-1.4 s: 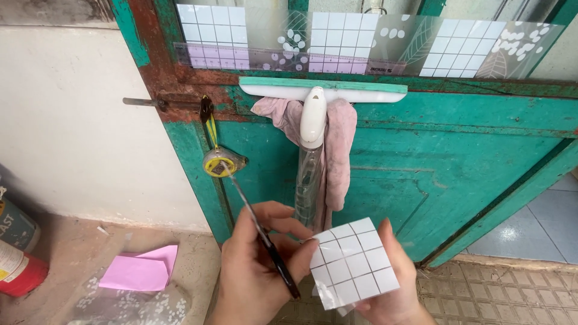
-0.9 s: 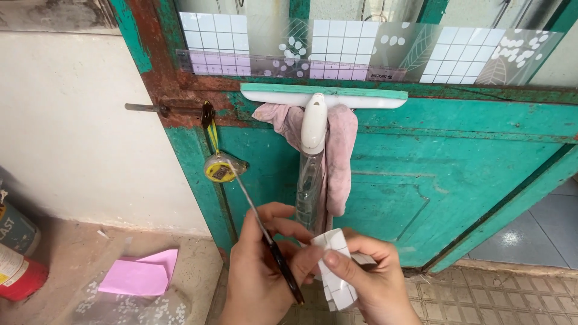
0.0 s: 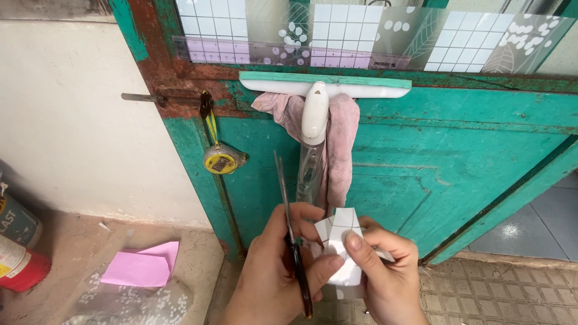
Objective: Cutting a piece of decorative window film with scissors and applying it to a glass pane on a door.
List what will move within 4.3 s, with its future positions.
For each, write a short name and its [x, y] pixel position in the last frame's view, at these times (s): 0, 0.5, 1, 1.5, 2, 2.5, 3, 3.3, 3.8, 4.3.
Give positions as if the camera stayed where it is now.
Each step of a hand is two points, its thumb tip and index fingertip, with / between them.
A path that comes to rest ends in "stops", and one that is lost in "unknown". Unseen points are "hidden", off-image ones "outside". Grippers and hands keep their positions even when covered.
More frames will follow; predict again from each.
black-handled scissors: [292, 238] [281, 236] [288, 233] [225, 229] [266, 233] [248, 226] [153, 246] outside outside [245, 273]
cut window film with white grid backing: [341, 244] [343, 240] [324, 234] [272, 240] [299, 242] [311, 239] [192, 235] outside outside outside
left hand: [338, 257]/[318, 217] [327, 251]/[305, 223] [317, 254]/[294, 228] [263, 241]/[243, 208] [293, 253]/[275, 215] [285, 236]/[268, 204] [189, 247]/[170, 231] outside outside [263, 316]/[243, 273]
right hand: [348, 238]/[345, 259] [376, 209]/[343, 214] [324, 228]/[319, 221] [280, 244]/[274, 230] [315, 217]/[291, 217] [303, 238]/[301, 216] [307, 225]/[315, 210] [313, 220]/[322, 203] [319, 217]/[330, 201] [272, 277]/[273, 231]

